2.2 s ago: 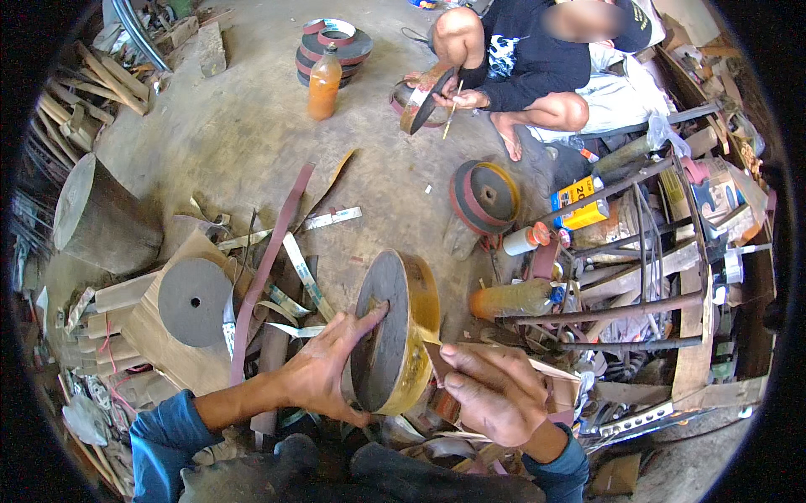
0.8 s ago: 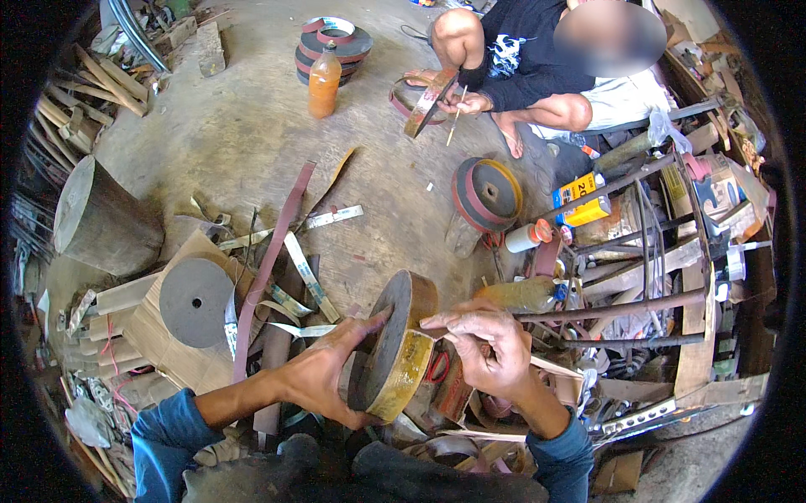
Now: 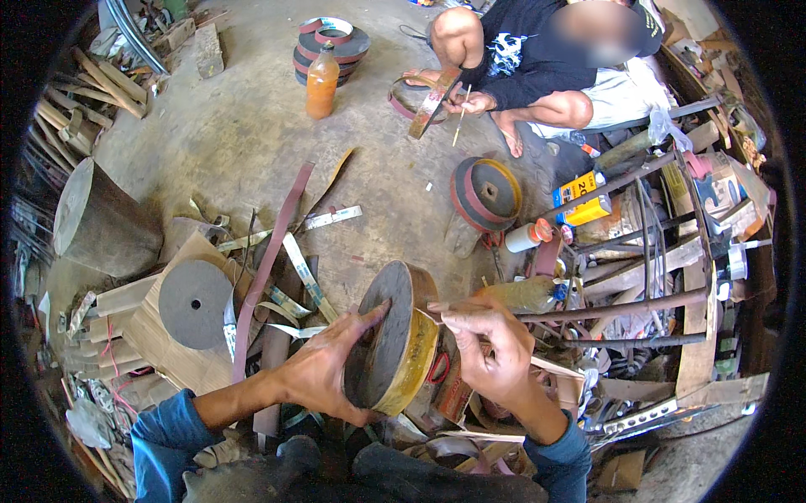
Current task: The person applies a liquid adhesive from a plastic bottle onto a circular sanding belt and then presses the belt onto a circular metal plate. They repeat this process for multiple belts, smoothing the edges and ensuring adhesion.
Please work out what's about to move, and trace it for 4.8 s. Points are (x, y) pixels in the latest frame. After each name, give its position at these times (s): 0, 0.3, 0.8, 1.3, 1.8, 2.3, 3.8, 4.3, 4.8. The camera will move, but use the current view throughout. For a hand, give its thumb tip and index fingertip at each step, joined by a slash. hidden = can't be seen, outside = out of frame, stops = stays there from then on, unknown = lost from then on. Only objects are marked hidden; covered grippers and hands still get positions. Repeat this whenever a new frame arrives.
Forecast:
thick grey wheel with reddish rim: (394, 337) (395, 330) (393, 320) (396, 322) (399, 327) (407, 323) (316, 215) (323, 174) (325, 183)
maroon sanding strip with yellow backing: (419, 340) (421, 325) (419, 313) (420, 308) (422, 313) (428, 313) (297, 21) outside outside
small maroon sandpaper scrap: (432, 314) (426, 337) (442, 349) (432, 365) (436, 357) (605, 273) (314, 192) (447, 87) (438, 201)
left hand: (371, 416)/(381, 305) (381, 407)/(380, 295) (389, 386)/(371, 279) (398, 375)/(374, 280) (399, 380)/(383, 285) (408, 384)/(387, 283) (320, 263)/(276, 141) (343, 232)/(286, 120) (336, 208)/(307, 131)
right hand: (452, 324)/(449, 313) (443, 350)/(440, 347) (448, 371)/(447, 361) (443, 387)/(439, 380) (464, 379)/(461, 369) (614, 291)/(632, 254) (386, 225)/(330, 174) (493, 87)/(484, 53) (466, 239)/(475, 252)

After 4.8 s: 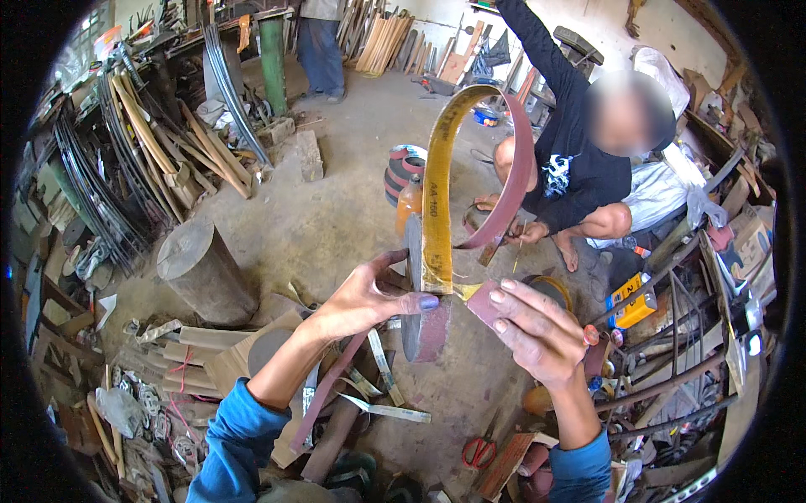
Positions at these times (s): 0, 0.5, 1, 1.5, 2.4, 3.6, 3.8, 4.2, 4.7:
thick grey wheel with reddish rim: (423, 292) (421, 307) (413, 315) (417, 337) (423, 335) (437, 317) (440, 318) (451, 298) (459, 326)
maroon sanding strip with yellow backing: (461, 157) (465, 207) (454, 263) (459, 279) (481, 271) (466, 261) (467, 259) (483, 235) (502, 277)
small maroon sandpaper scrap: (484, 303) (460, 307) (421, 343) (472, 275) (454, 311) (452, 341) (448, 359) (416, 428) (397, 463)
left hand: (431, 306)/(411, 257) (429, 292)/(410, 276) (417, 284)/(417, 295) (430, 325)/(420, 317) (432, 323)/(416, 304) (434, 269)/(436, 295) (434, 263)/(433, 292) (449, 241)/(447, 273) (467, 277)/(462, 300)
right hand: (498, 324)/(499, 327) (475, 328)/(473, 321) (446, 367)/(429, 356) (484, 277)/(485, 264) (463, 318)/(448, 302) (459, 368)/(450, 359) (458, 381)/(448, 373) (428, 440)/(431, 431) (501, 395)/(504, 398)

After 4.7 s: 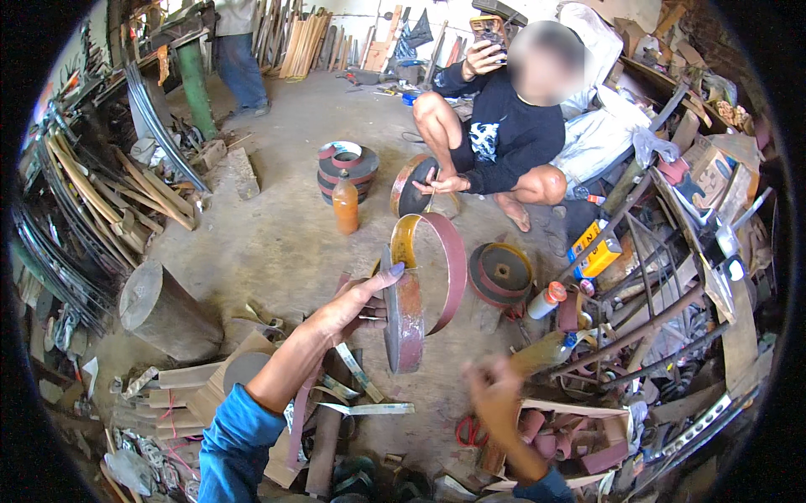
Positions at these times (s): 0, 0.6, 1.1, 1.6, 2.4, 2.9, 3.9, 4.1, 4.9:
thick grey wheel with reddish rim: (403, 314) (399, 350) (308, 303) (323, 319) (402, 383) (380, 362) (414, 360) (418, 359) (410, 352)
maroon sanding strip with yellow backing: (432, 258) (485, 309) (445, 349) (431, 380) stops
blue-capped plastic glue bottle: (542, 355) (542, 355) (542, 355) (542, 355) (542, 355) (538, 354) (523, 337) (527, 329) (528, 329)
left hand: (396, 264)/(403, 287) (401, 334)/(381, 320) (230, 288)/(273, 278) (277, 321)/(303, 318) (395, 391)/(379, 356) (369, 365)/(366, 344) (427, 382)/(391, 339) (431, 382)/(394, 339) (429, 378)/(386, 330)
right hand: (470, 374)/(474, 375) (511, 275)/(525, 237) (493, 339)/(505, 321) (460, 371)/(466, 358) (464, 385)/(463, 379) (532, 360)/(574, 349) (528, 346)/(481, 315) (527, 332)/(483, 308) (532, 333)/(490, 304)

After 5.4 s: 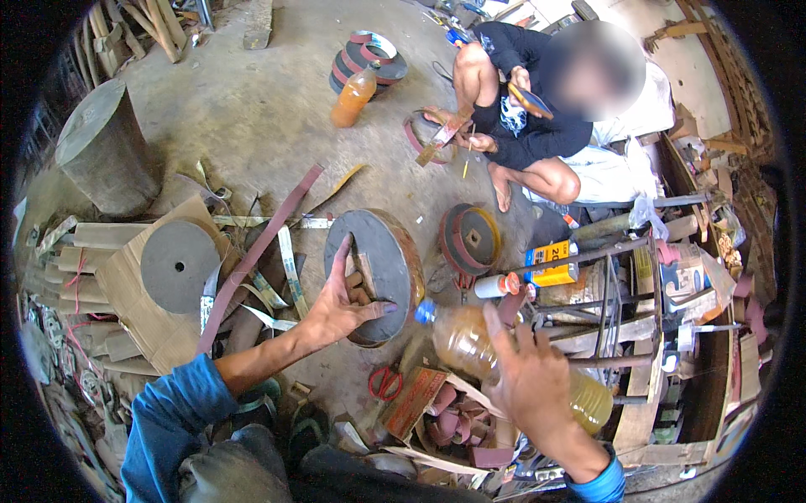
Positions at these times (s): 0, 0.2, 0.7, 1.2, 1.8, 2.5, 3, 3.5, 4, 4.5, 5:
thick grey wheel with reddish rim: (374, 277) (365, 276) (372, 252) (402, 256) (339, 253) (321, 250) (323, 250) (325, 290) (342, 354) (343, 362) (349, 370)
small maroon sandpaper scrap: (305, 390) (305, 390) (305, 390) (305, 390) (305, 390) (305, 390) (305, 390) (306, 384) (443, 328) (423, 349) (442, 325)
blue-capped plastic glue bottle: (516, 365) (514, 374) (490, 376) (480, 361) (486, 341) (475, 339) stops
left hand: (389, 308)/(348, 238) (380, 304)/(342, 235) (384, 283)/(336, 220) (387, 279)/(356, 210) (302, 241)/(315, 254) (294, 228)/(309, 226) (308, 241)/(308, 219) (313, 279)/(316, 252) (342, 346)/(333, 314) (345, 349)/(337, 323) (349, 363)/(350, 323)
right hand: (492, 382)/(493, 315) (491, 388)/(501, 323) (462, 393)/(486, 320) (449, 363)/(492, 326) (476, 331)/(500, 348) (461, 326)/(487, 354) (445, 358)/(470, 366) (296, 389)/(308, 379) (420, 336)/(417, 323) (388, 376)/(392, 344) (415, 341)/(414, 332)

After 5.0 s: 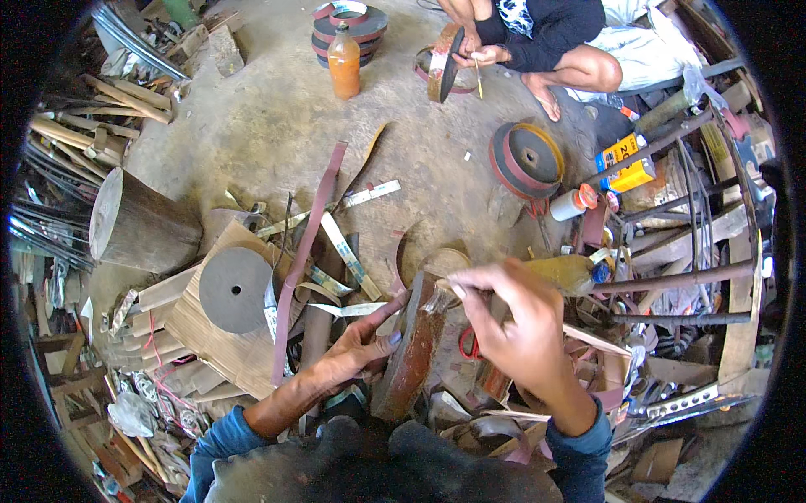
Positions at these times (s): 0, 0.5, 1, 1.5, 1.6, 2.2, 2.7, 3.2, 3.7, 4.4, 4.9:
thick grey wheel with reddish rim: (408, 347) (409, 340) (413, 326) (417, 324) (415, 322) (407, 315) (413, 337) (418, 336) (420, 331) (413, 312) (402, 304)
small maroon sandpaper scrap: (443, 292) (418, 329) (411, 356) (429, 327) (424, 335) (401, 376) (455, 231) (434, 259) (401, 292) (394, 358) (364, 415)
left hand: (403, 341)/(403, 294) (401, 339)/(400, 299) (406, 324)/(401, 281) (396, 334)/(396, 281) (404, 330)/(386, 279) (386, 307)/(384, 272) (399, 341)/(401, 287) (409, 350)/(406, 287) (407, 342)/(404, 284) (401, 313)/(395, 269) (393, 293)/(388, 265)
right hand: (454, 306)/(448, 296) (444, 348)/(436, 340) (433, 395)/(419, 378) (483, 345)/(492, 333) (478, 354)/(484, 344) (440, 409)/(422, 396) (468, 238)/(464, 223) (468, 275)/(464, 257) (465, 312)/(462, 309) (450, 399)/(440, 387) (419, 434)/(405, 423)

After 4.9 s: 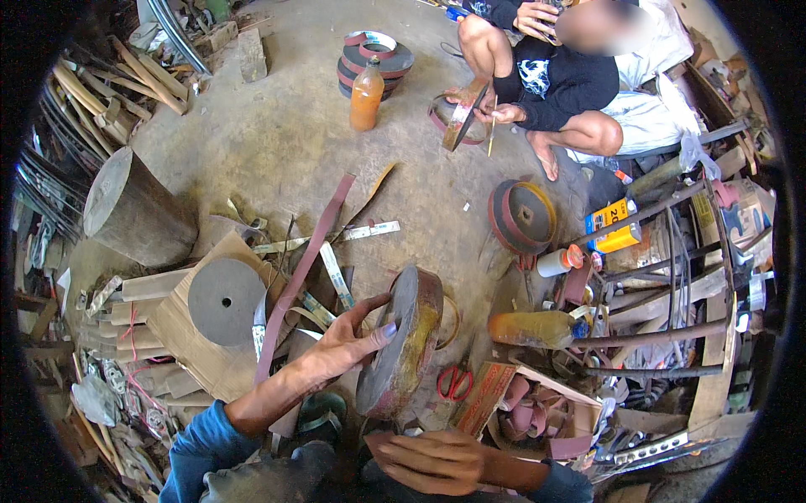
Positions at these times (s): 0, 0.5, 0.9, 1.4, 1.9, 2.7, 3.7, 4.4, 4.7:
thick grey wheel with reddish rim: (401, 342) (405, 361) (406, 353) (405, 344) (414, 366) (409, 357) (404, 348) stops
small maroon sandpaper scrap: (379, 441) (452, 311) (446, 353) (405, 416) (464, 324) (432, 343) (407, 439) (431, 357) (427, 381)
left hand: (397, 332)/(389, 303) (405, 353)/(406, 312) (404, 342)/(402, 305) (407, 325)/(396, 301) (395, 379)/(397, 321) (400, 364)/(395, 310) (400, 333)/(397, 308) (407, 349)/(396, 316) (405, 340)/(395, 312)
right hand: (408, 463)/(397, 452) (465, 320)/(467, 293) (470, 364)/(479, 343) (421, 454)/(402, 444) (487, 338)/(494, 327) (453, 360)/(448, 346) (425, 450)/(414, 445) (447, 368)/(450, 362) (427, 419)/(415, 402)

